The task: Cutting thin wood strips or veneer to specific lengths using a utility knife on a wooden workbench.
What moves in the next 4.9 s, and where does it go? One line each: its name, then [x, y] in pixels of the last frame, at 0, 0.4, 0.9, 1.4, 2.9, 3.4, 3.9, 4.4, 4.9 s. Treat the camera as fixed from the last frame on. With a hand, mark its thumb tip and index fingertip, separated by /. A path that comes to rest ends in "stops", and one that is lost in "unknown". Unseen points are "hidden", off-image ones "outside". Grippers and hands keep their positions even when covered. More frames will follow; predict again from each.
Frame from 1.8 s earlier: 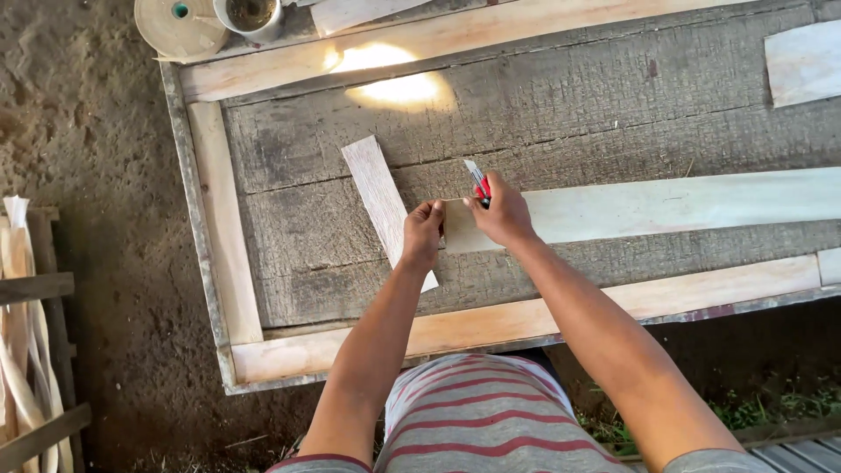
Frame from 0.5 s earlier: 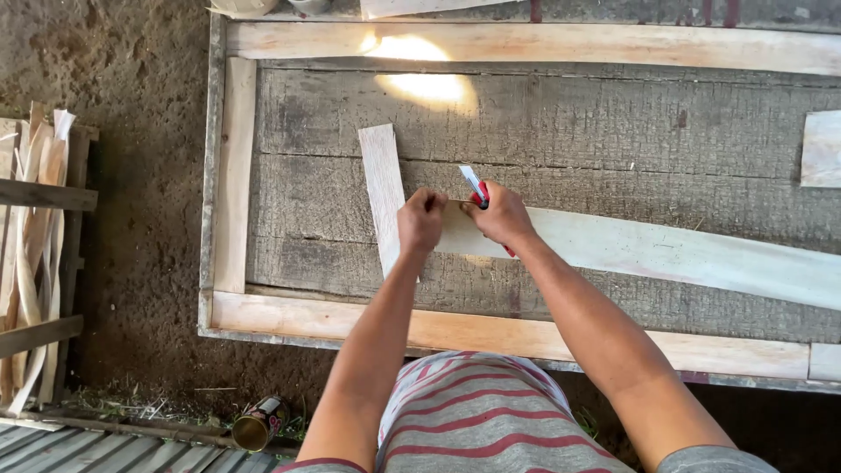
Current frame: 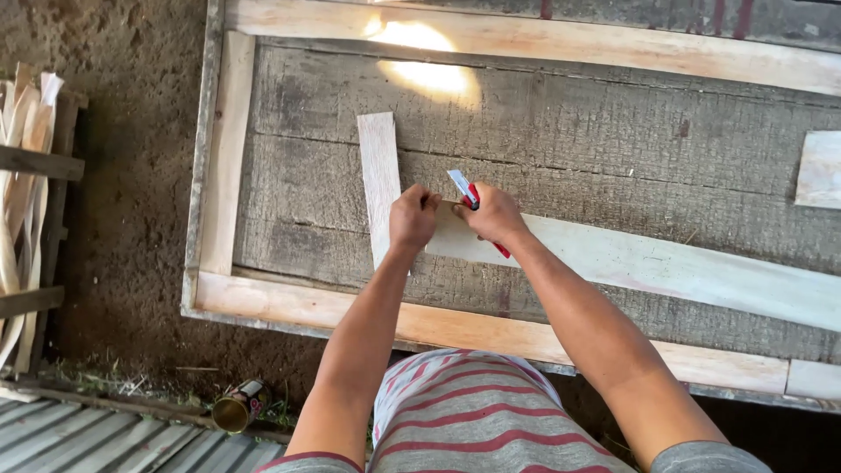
red utility knife: [472, 200] [476, 192] [474, 193] [470, 194] [450, 235] [439, 228] [436, 218] stops
long pale veneer strip: [670, 268] [664, 265] [667, 266] [663, 263] [648, 259] [629, 254] [634, 253] [626, 246] [625, 246]
left hand: [441, 197]/[430, 204] [431, 218]/[432, 222] [430, 218]/[433, 225] [399, 223]/[408, 227] [437, 266]/[446, 256] [415, 219]/[433, 203] [409, 214]/[432, 205] [407, 214]/[429, 203] [406, 220]/[424, 203]
right hand: [456, 208]/[465, 207] [461, 204]/[466, 202] [458, 205]/[465, 203] [457, 206]/[467, 206] [437, 218]/[443, 228] [435, 217]/[442, 227] [434, 217]/[437, 227] [427, 221]/[434, 224] [426, 221]/[435, 225]

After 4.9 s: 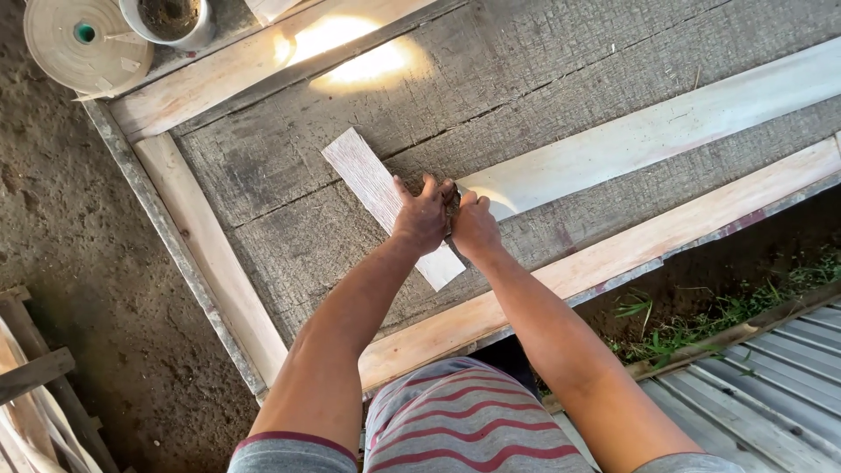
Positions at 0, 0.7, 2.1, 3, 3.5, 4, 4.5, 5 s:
long pale veneer strip: [673, 126] [681, 123] [686, 122] stops
left hand: [441, 225]/[445, 197] [440, 224]/[445, 194] [439, 224]/[448, 193] [439, 224]/[450, 194] [439, 225]/[448, 193] [440, 226]/[449, 192] [442, 196]/[447, 178] [449, 188]/[447, 187]

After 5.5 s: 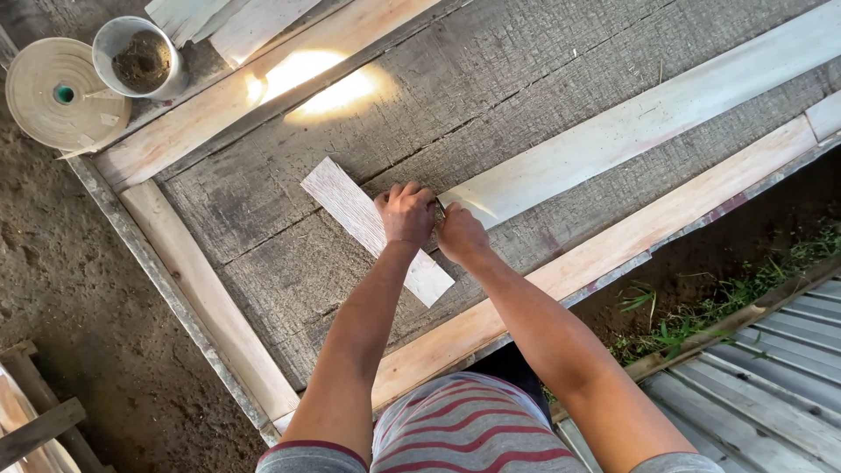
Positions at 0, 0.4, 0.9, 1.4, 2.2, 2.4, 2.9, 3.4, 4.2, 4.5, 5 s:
red utility knife: [443, 215] [440, 214] [453, 236] [460, 232] [472, 240] [452, 255] [416, 270] [404, 234] outside [454, 49] [414, 253]
left hand: [432, 204]/[428, 205] [431, 206]/[428, 205] [431, 205]/[427, 204] [437, 211]/[434, 203] [420, 211]/[418, 213] [400, 233]/[400, 233] [351, 263]/[348, 262] [380, 220]/[379, 221] outside [357, 80]/[356, 74] [368, 257]/[363, 257]
right hand: [440, 223]/[448, 224] [442, 223]/[448, 223] [440, 234]/[451, 231] [451, 231]/[455, 236] [455, 235]/[459, 237] [437, 252]/[443, 252] [401, 277]/[404, 263] [381, 217]/[386, 222] outside [429, 26]/[431, 26] [393, 254]/[396, 247]

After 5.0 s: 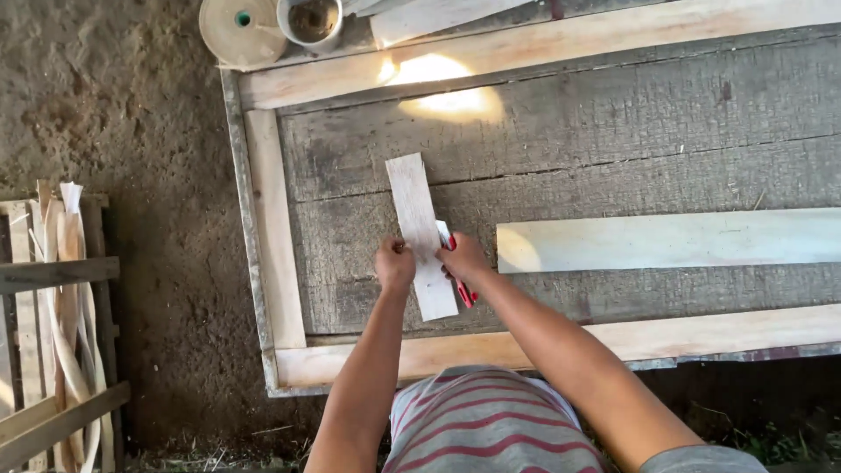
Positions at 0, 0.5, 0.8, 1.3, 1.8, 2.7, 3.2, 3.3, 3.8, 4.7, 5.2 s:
red utility knife: [453, 260] [541, 160] [580, 197] [635, 253] [562, 288] [418, 325] [464, 325] [465, 322] [465, 323] [453, 282] [449, 283]
long pale veneer strip: [736, 239] [736, 239] [742, 235] [750, 237] [716, 266] [575, 296] [569, 289] stops
short pinkish-white veneer piece: [422, 236] [511, 171] [529, 165] stops
left hand: [411, 246]/[406, 245] [509, 200]/[505, 196] [499, 233]/[493, 236] [505, 252]/[493, 255] [436, 286]/[431, 283] [377, 346]/[369, 302] [378, 338]/[380, 298] [377, 336]/[379, 298] [372, 330]/[372, 292] stops
right hand: [435, 253]/[439, 248] [539, 171]/[542, 169] [571, 220]/[561, 181] [617, 283]/[609, 225] [552, 318]/[535, 266] [406, 346]/[393, 301] [449, 339]/[435, 300] [452, 338]/[436, 296] [442, 342]/[426, 299] [447, 288]/[454, 278] [443, 293]/[450, 281]

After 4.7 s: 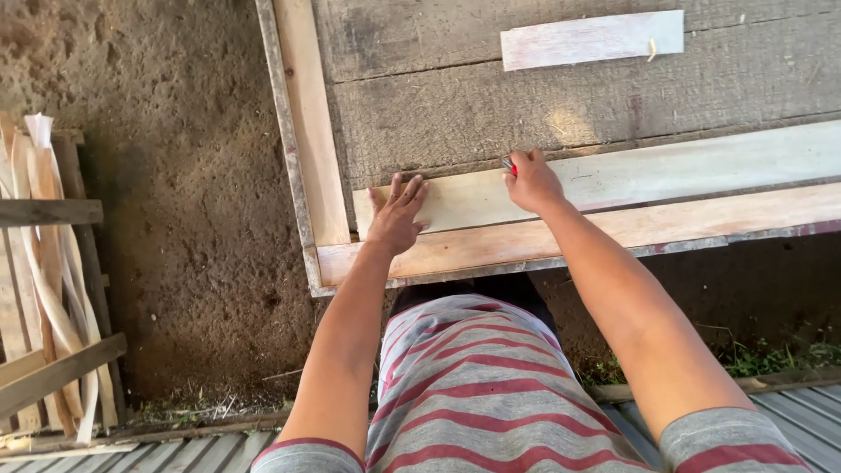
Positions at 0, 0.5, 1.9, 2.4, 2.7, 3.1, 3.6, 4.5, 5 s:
red utility knife: [513, 169] [512, 168] [507, 159] [505, 160] [505, 159] [506, 177] [649, 179] outside outside
long pale veneer strip: [624, 177] [623, 176] [612, 178] [615, 176] [616, 177] [615, 176] [696, 170] [725, 163] [729, 166]
left hand: [426, 225]/[428, 185] [426, 226]/[428, 185] [426, 230]/[422, 187] [426, 232]/[423, 188] [428, 232]/[422, 188] [428, 235]/[419, 189] [545, 224]/[535, 164] [723, 196]/[713, 133] [816, 192]/[800, 131]
right hand: [506, 177]/[514, 165] [506, 178]/[512, 167] [497, 168]/[502, 165] [499, 169]/[501, 167] [500, 169]/[501, 167] [499, 181]/[505, 175] [633, 182]/[654, 157] outside outside

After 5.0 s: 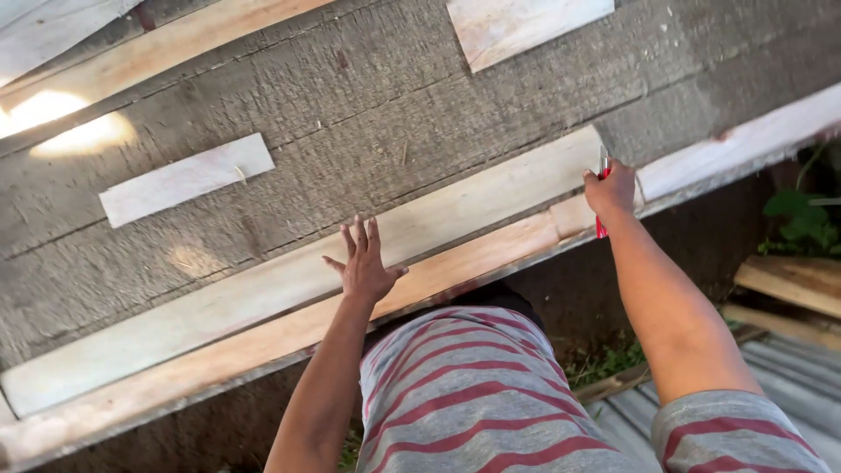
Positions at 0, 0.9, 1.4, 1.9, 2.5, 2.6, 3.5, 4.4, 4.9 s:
red utility knife: [603, 191] [630, 166] [628, 168] [626, 167] [628, 169] [630, 170] [629, 169] [591, 191] [583, 196]
long pale veneer strip: [335, 260] [346, 260] [344, 262] [344, 261] [346, 262] [346, 263] [343, 263] [350, 262] [352, 261]
left hand: [404, 271]/[371, 219] [439, 265]/[401, 216] [438, 263]/[401, 220] [438, 263]/[403, 220] [440, 263]/[403, 220] [440, 263]/[403, 220] [438, 262]/[402, 222] [505, 257]/[481, 211] [504, 257]/[481, 213]
right hand: [582, 175]/[600, 169] [604, 153]/[606, 155] [604, 158]/[608, 158] [604, 157]/[608, 157] [606, 162]/[609, 161] [607, 161]/[610, 158] [604, 159]/[608, 156] [576, 204]/[587, 194] [575, 206]/[584, 196]

